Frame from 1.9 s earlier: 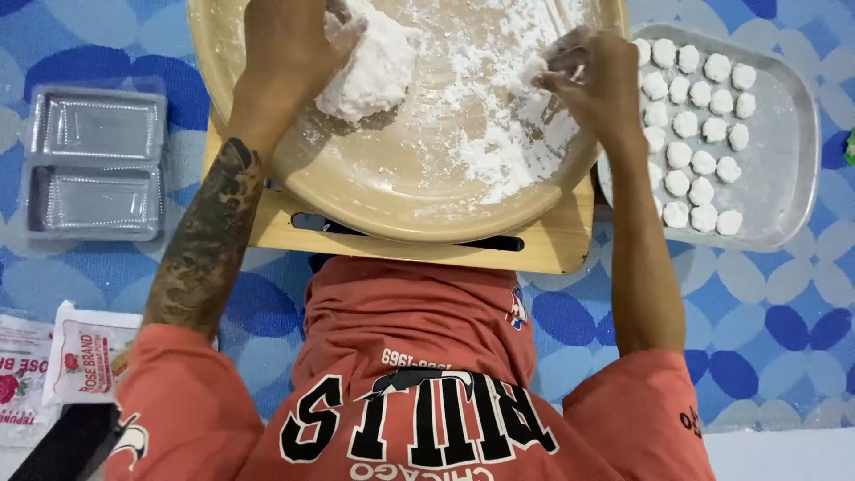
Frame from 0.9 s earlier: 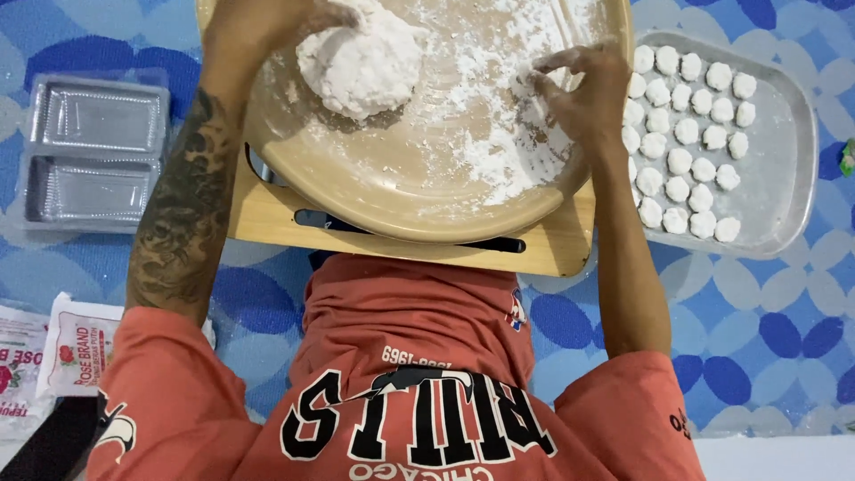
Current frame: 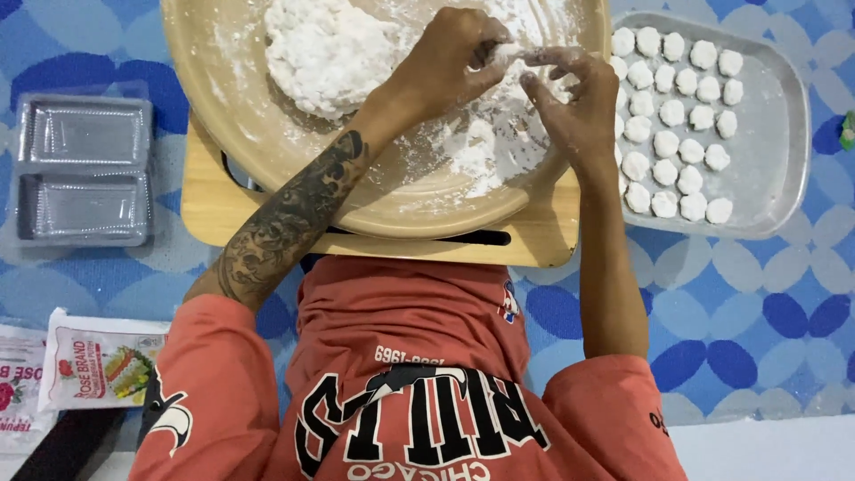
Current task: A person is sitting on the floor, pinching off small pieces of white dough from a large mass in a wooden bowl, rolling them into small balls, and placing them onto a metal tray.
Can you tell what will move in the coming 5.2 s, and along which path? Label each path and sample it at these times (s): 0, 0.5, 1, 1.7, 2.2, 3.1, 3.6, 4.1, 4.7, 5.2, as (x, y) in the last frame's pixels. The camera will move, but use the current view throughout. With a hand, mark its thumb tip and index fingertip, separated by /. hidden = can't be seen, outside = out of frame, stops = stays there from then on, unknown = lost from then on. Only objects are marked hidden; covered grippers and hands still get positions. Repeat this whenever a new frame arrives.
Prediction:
small white dough piece: (513, 59) (506, 56) (525, 65) (504, 68) (487, 70) (478, 95) (484, 60) (479, 85) (476, 68) (457, 75)
left hand: (509, 65)/(493, 69) (492, 60)/(482, 75) (480, 41)/(453, 64) (463, 35)/(438, 37) (463, 44)/(443, 56) (457, 37)/(436, 40) (454, 41)/(435, 39) (453, 41)/(432, 38) (438, 74)/(436, 62) (429, 79)/(421, 68)
right hand: (523, 71)/(529, 59) (499, 62)/(521, 54) (508, 77)/(519, 82) (484, 76)/(486, 66) (484, 79)/(490, 60) (487, 105)/(479, 78) (470, 57)/(489, 57) (466, 97)/(468, 87) (477, 89)/(495, 70) (453, 84)/(474, 77)

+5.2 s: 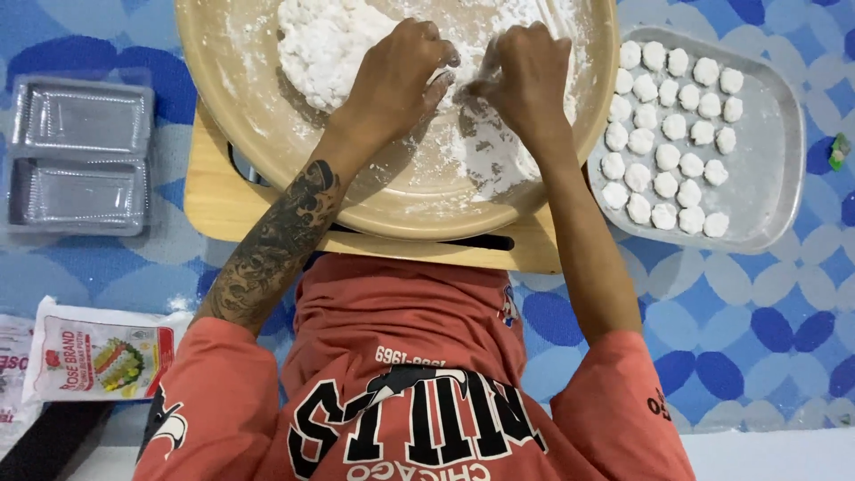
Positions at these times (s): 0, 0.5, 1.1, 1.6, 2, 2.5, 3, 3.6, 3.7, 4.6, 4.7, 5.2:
small white dough piece: (468, 77) (439, 102) (435, 118) (442, 120) (437, 119) (439, 117) (447, 117) (445, 114) (442, 114) (426, 114) (426, 115) (418, 137)
left hand: (440, 81)/(433, 69) (425, 86)/(432, 65) (410, 152)/(430, 126) (425, 166)/(426, 120) (425, 164)/(432, 123) (409, 154)/(409, 137) (409, 156)/(441, 115) (414, 155)/(427, 123) (416, 159)/(426, 118) (408, 166)/(406, 149) (403, 166)/(401, 154) (399, 137)/(397, 101)
right hand: (462, 86)/(484, 81) (434, 118)/(440, 116) (460, 151)/(443, 127) (463, 162)/(478, 163) (476, 139)/(452, 103) (461, 149)/(456, 120) (451, 159)/(462, 144) (449, 148)/(452, 126) (462, 144)/(462, 125) (439, 136)/(448, 122) (441, 139)/(451, 122) (445, 145)/(436, 142)

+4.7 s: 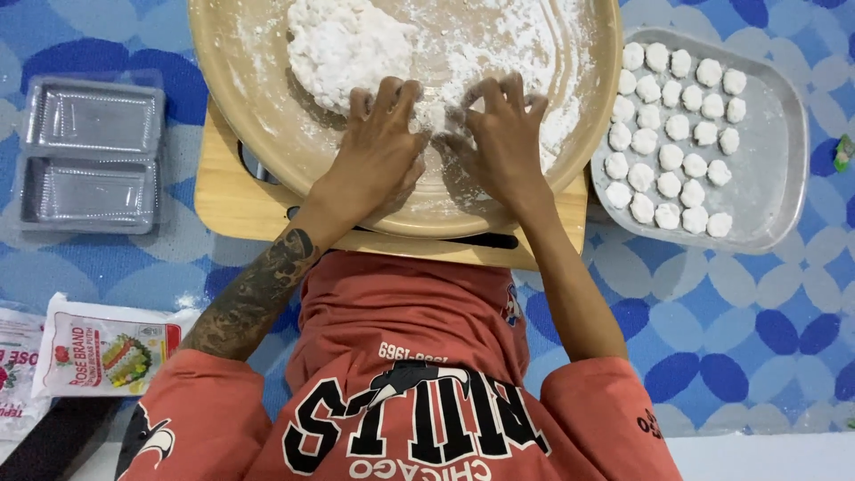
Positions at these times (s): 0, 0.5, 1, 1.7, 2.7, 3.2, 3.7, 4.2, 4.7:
small white dough piece: (432, 116) (424, 137) (425, 139) (423, 138) (494, 139) (503, 154) (495, 159) (503, 154) (504, 150)
left hand: (409, 166)/(407, 154) (406, 137)/(404, 101) (409, 168)/(409, 143) (397, 150)/(403, 128) (422, 150)/(418, 130) (423, 152)/(429, 134) (419, 153)/(428, 133) (423, 154)/(429, 136) (427, 151)/(428, 127)
right hand: (446, 140)/(456, 123) (450, 145)/(442, 142) (458, 168)/(465, 166) (446, 155)/(449, 138) (502, 136)/(511, 122) (492, 154)/(496, 148) (490, 177)/(498, 166) (499, 156)/(503, 146) (484, 147)/(494, 140)

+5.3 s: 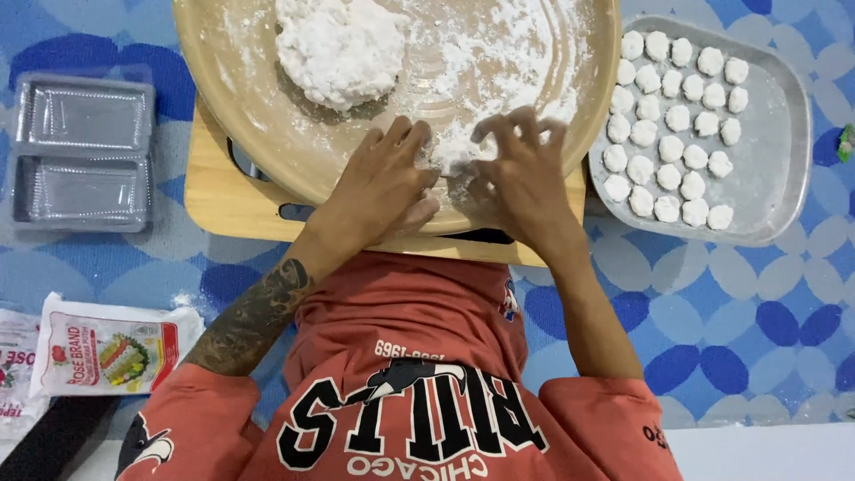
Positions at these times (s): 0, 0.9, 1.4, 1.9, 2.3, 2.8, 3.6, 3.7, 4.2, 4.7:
small white dough piece: (454, 158) (438, 136) (436, 126) (437, 110) (438, 111) (438, 114) (443, 107) (444, 109) stops
left hand: (431, 204)/(424, 186) (420, 139)/(423, 135) (416, 153)/(421, 118) (423, 122)/(424, 108) (428, 115)/(429, 98) (427, 114)/(425, 99) (429, 120)/(423, 81) (430, 118)/(425, 95) (423, 119)/(422, 94) (429, 125)/(429, 100)
right hand: (478, 176)/(479, 180) (449, 144)/(466, 123) (444, 124)/(443, 122) (433, 121)/(456, 96) (439, 120)/(453, 106) (431, 123)/(447, 108) (443, 116)/(454, 119) (448, 119)/(459, 107) (441, 122)/(448, 117) (449, 118)/(452, 111)

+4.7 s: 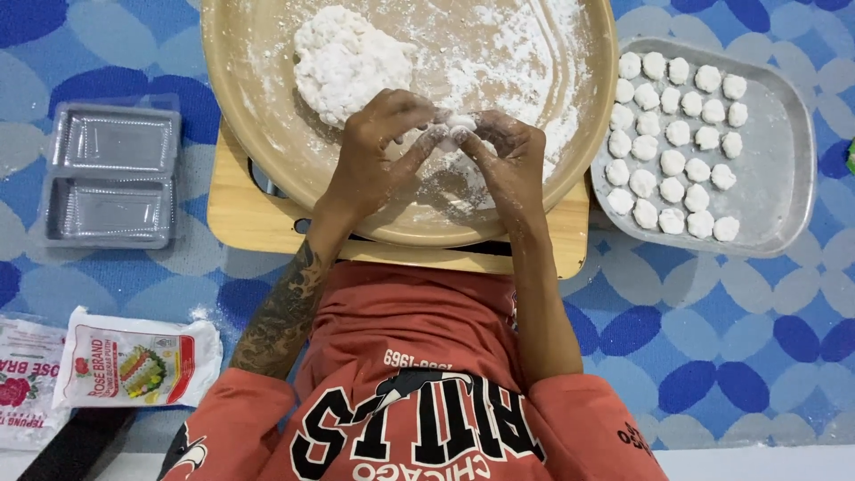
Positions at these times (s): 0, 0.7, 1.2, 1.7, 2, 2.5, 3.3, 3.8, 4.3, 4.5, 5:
left hand: (438, 137)/(439, 114) (442, 140)/(430, 83) (433, 136)/(427, 82) (432, 129)/(432, 90) (433, 137)/(429, 92) (435, 130)/(437, 98) (437, 128)/(428, 113) (437, 128)/(428, 120) (435, 128)/(433, 111) stops
right hand: (457, 130)/(460, 124) (452, 139)/(468, 115) (453, 137)/(472, 115) (450, 136)/(467, 119) (452, 137)/(472, 111) (451, 134)/(467, 114) (445, 142)/(465, 119) (448, 135)/(474, 111) (440, 139)/(461, 113) (442, 140)/(461, 119) (442, 140)/(458, 124)

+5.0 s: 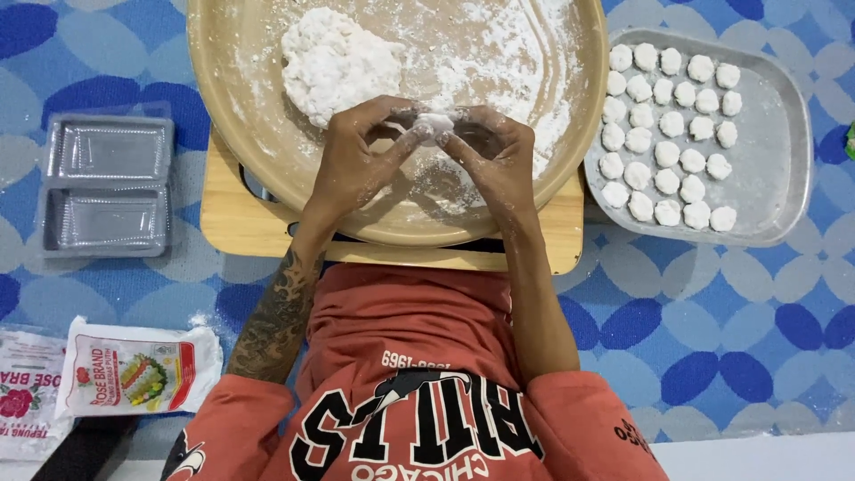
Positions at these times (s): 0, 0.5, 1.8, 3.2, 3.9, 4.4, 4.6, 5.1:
small white dough piece: (434, 124) (440, 120) (441, 112) (670, 116) (748, 177) (715, 165) stops
left hand: (425, 133)/(424, 110) (427, 144)/(423, 99) (430, 120)/(425, 112) (659, 125)/(617, 124) (702, 177)/(704, 176) (677, 143)/(678, 157) (616, 119)/(612, 132) (366, 90)/(337, 21)
right hand: (430, 139)/(446, 121) (435, 139)/(450, 101) (440, 131)/(453, 110) (677, 121)/(679, 113) (741, 188)/(754, 189) (719, 165)/(730, 159) (650, 135)/(658, 128) (421, 75)/(423, 56)

